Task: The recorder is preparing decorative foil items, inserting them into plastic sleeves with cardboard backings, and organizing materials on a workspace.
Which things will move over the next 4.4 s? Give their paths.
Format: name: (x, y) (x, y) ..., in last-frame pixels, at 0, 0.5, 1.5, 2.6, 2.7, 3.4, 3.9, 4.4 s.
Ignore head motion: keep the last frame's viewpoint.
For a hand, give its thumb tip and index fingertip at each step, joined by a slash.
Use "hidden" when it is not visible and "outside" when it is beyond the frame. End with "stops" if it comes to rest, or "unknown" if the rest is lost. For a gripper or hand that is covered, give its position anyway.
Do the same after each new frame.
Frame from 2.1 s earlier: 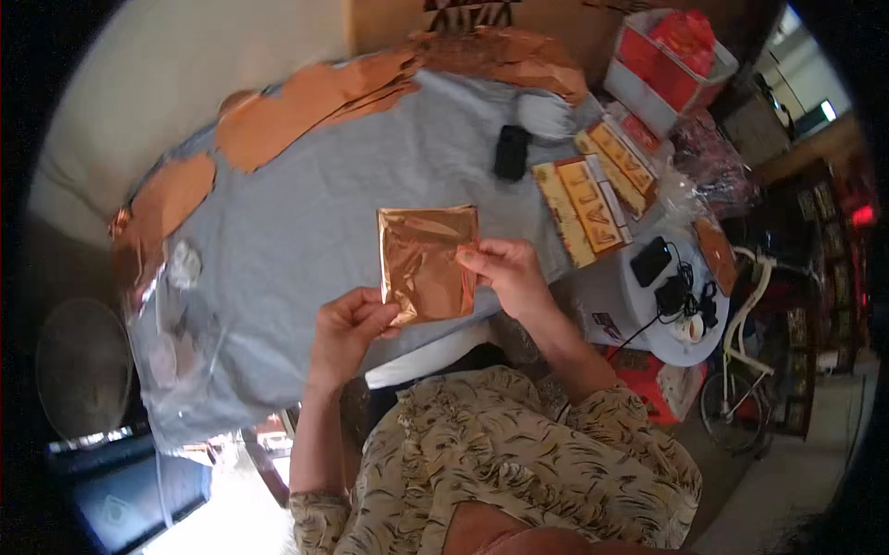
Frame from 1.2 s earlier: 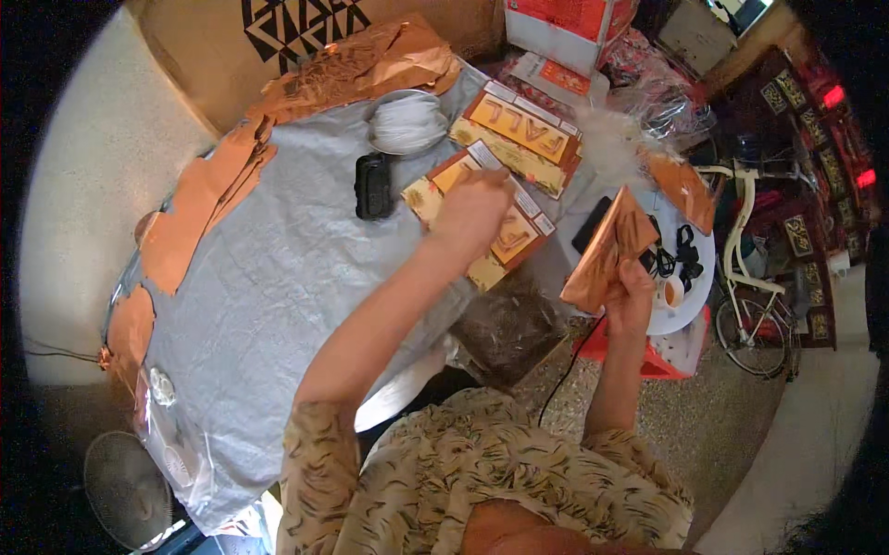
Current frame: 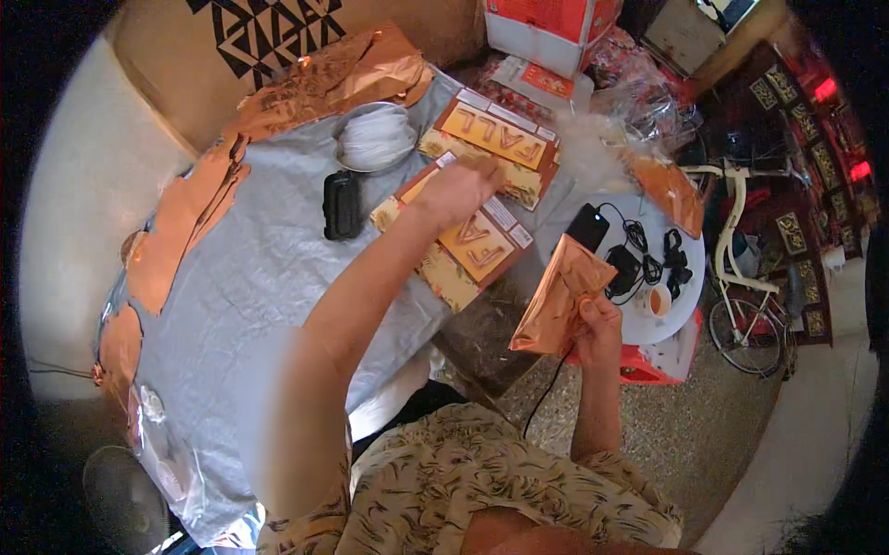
folded copper foil balloon: (563, 296) (560, 287) (314, 341) (358, 273) (337, 293) (273, 386) (273, 391) (278, 379)
cardboard backing card with FALL print: (453, 233) (450, 96) (278, 361) (321, 310) (311, 326) (270, 379) (272, 386) (280, 377)
left hand: (479, 188)/(495, 173) (456, 113)/(462, 97) (223, 385)/(239, 371) (299, 401)/(288, 344) (264, 374)/(286, 335) (262, 405)/(265, 389) (263, 409)/(264, 388) (258, 400)/(264, 382)
right hand: (586, 301)/(576, 297) (583, 298)/(573, 286) (342, 333)/(337, 321) (407, 265)/(396, 252) (376, 291)/(367, 277) (283, 365)/(283, 358) (282, 371)/(289, 360) (295, 354)/(298, 350)

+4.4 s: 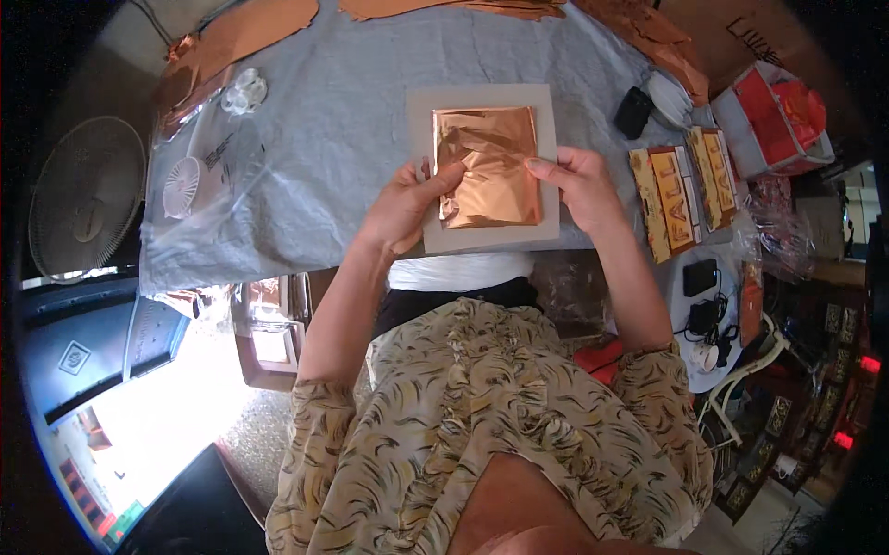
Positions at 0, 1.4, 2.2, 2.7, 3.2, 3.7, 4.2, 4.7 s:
folded copper foil balloon: (486, 166) (501, 143) (512, 160) (506, 166) (523, 175) (495, 180) (502, 184) (531, 213)
cardboard backing card with FALL print: (483, 168) (496, 140) (506, 156) (502, 162) (498, 174) (483, 174) (501, 181) (531, 206)
small white ribbon coil: hidden (229, 113) (329, 149) (427, 146) hidden hidden hidden hidden
left hand: (455, 166)/(467, 158) (231, 116)/(226, 112) (344, 162)/(303, 163) (413, 160)/(403, 157) (462, 213)/(463, 193) (455, 181)/(437, 147) (456, 202)/(452, 202) (591, 67)/(587, 61)
right hand: (531, 163)/(522, 163) (542, 150)/(535, 140) (555, 168)/(546, 157) (550, 175)/(541, 165) (547, 187)/(539, 179) (541, 188)/(529, 177) (548, 190)/(537, 182) (571, 224)/(561, 223)

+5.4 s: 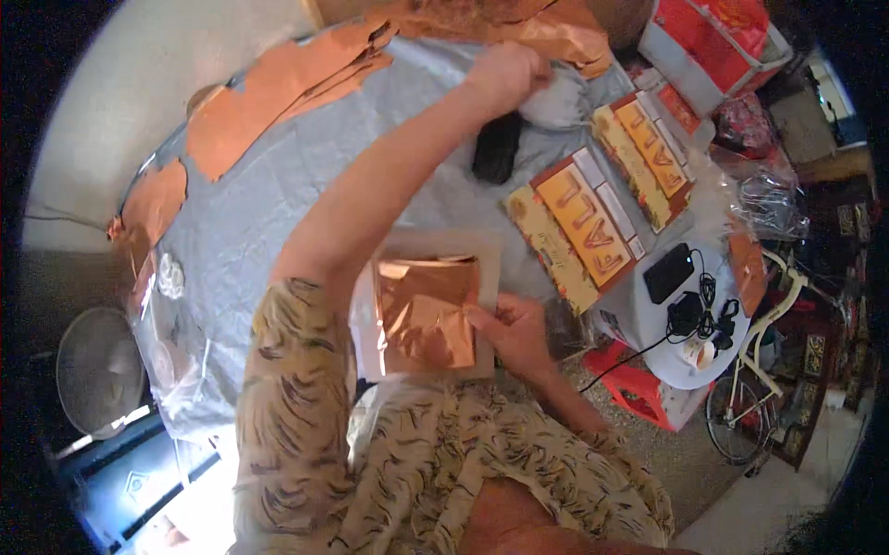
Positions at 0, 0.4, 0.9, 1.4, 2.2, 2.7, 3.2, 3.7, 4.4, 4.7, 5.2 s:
folded copper foil balloon: (426, 314) (427, 298) (416, 266) (399, 248) (390, 257) (391, 264) (383, 266) (385, 268) (427, 246) (445, 252) (419, 293)
cardboard backing card with FALL print: (428, 305) (427, 293) (414, 266) (393, 249) (384, 256) (386, 263) (379, 266) (381, 267) (424, 244) (441, 251) (417, 291)
clear plastic sleeve with warning text: hidden hidden hidden (178, 358) (181, 356) (175, 351) (173, 345) (166, 373) (270, 295) (279, 304) (279, 305)
left hand: (536, 88)/(544, 83) (410, 238)/(423, 223) (345, 371)/(342, 356) (225, 381)/(219, 374) (185, 343)/(188, 344) (165, 359)/(175, 359) (159, 369)/(171, 350) (155, 371)/(155, 375) (311, 259)/(310, 260) (315, 304)/(291, 291) (328, 308)/(311, 305)
right hand: (469, 315)/(465, 311) (466, 298)/(461, 292) (451, 278)/(455, 279) (431, 255)/(431, 239) (424, 261)/(422, 246) (425, 267)/(424, 256) (416, 269)/(416, 255) (419, 270)/(418, 253) (466, 250)/(465, 235) (481, 256)/(476, 244) (451, 284)/(448, 276)

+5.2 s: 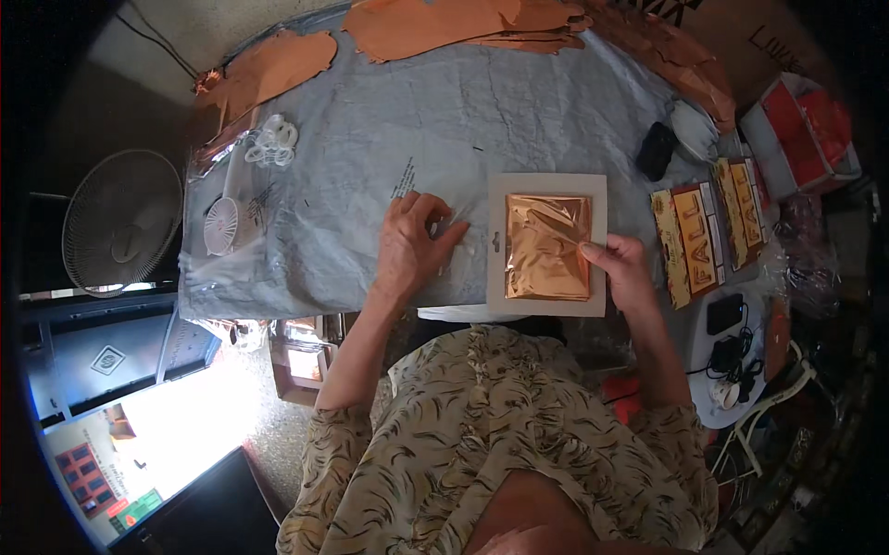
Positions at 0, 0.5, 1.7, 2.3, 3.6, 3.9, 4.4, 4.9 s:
folded copper foil balloon: (547, 247) (541, 237) (527, 226) (518, 223) (496, 224) (479, 223) (476, 226) (466, 230)
cardboard backing card with FALL print: (546, 244) (541, 236) (528, 225) (518, 222) (497, 221) (479, 220) (476, 225) (467, 228)
clear plastic sleeve with warning text: (420, 201) (419, 208) (424, 220) (420, 220) hidden (406, 225) stops
left hand: (459, 228)/(443, 217) (457, 233)/(453, 226) (479, 235)/(468, 237) (478, 241)/(466, 232) unknown
right hand: (585, 247)/(577, 241) (579, 238)/(571, 233) (563, 226)/(558, 221) (551, 220)/(547, 216) (531, 220)/(527, 218) (515, 218)/(513, 220) (510, 221)/(505, 222) (500, 225)/(498, 225)

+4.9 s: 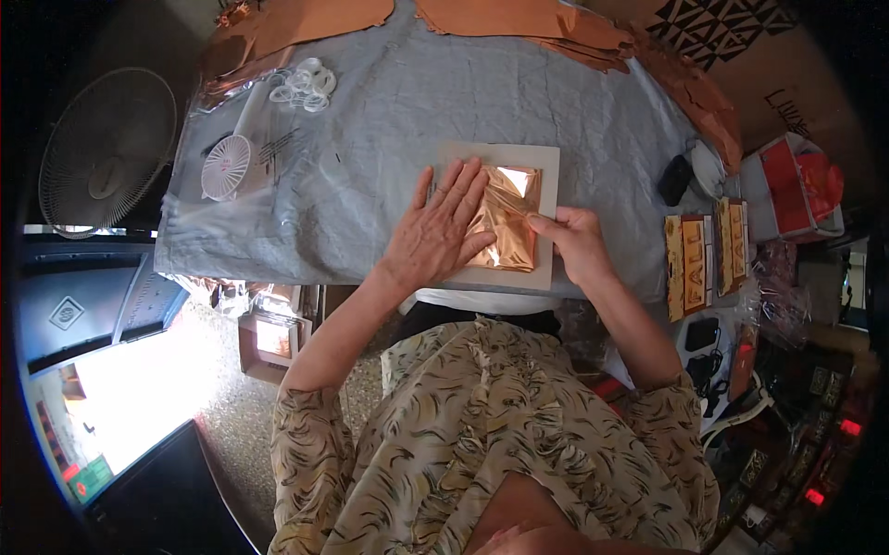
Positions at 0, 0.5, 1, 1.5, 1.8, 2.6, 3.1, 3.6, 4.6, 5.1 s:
folded copper foil balloon: (497, 216) (475, 200) (505, 187) (483, 203) (477, 200) (526, 197) (524, 194) (525, 198) (519, 197) (517, 196)
cardboard backing card with FALL print: (499, 215) (476, 197) (501, 183) (478, 195) (474, 192) (526, 191) (524, 191) (522, 194) (513, 194) (504, 195)
clear plastic sleeve with warning text: (442, 207) (433, 191) (466, 173) (455, 189) (462, 187) (517, 191) (515, 191) (511, 194) (511, 195) (503, 194)
left hand: (492, 236)/(482, 172) (496, 220)/(484, 153) (434, 191)/(457, 166) (492, 211)/(512, 189) (497, 213)/(517, 193) (463, 191)/(464, 124) (460, 225)/(465, 142) (458, 232)/(462, 141) (454, 243)/(456, 140) (452, 245)/(454, 137)
right hand: (530, 218)/(524, 218) (514, 199)/(509, 203) (553, 207)/(537, 201) (533, 226)/(518, 217) (535, 225)/(520, 217) (567, 206)/(556, 206) (562, 195)/(552, 195) (560, 198)/(554, 200) (579, 213)/(571, 207) (571, 213)/(567, 207)

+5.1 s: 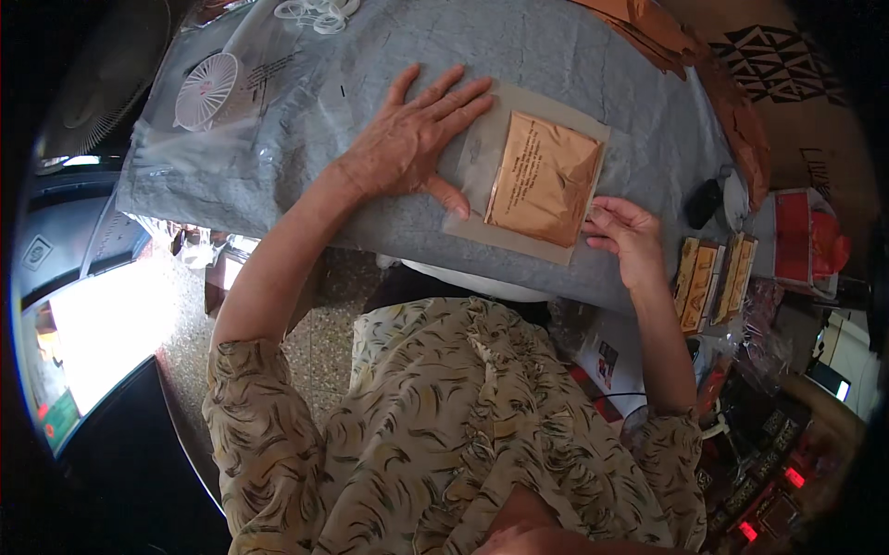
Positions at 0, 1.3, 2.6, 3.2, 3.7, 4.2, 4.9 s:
folded copper foil balloon: (543, 179) (536, 183) (510, 175) (512, 175) (534, 166) (532, 149) (612, 184)
cardboard backing card with FALL print: (529, 173) (530, 177) (518, 176) (526, 189) (537, 190) (531, 170) (610, 206)
clear plastic sleeve with warning text: (529, 173) (530, 177) (518, 176) (528, 192) (539, 193) (532, 174) (610, 211)
left hand: (459, 218)/(490, 96) (451, 215)/(488, 97) (502, 121)/(506, 76) (512, 165)/(513, 117) (532, 210)/(525, 115) (494, 195)/(536, 101) outside
right hand: (594, 210)/(590, 202) (563, 234)/(561, 194) (544, 232)/(533, 183) (519, 247)/(540, 211) (528, 221)/(569, 169) (573, 235)/(594, 207) (727, 209)/(730, 211)

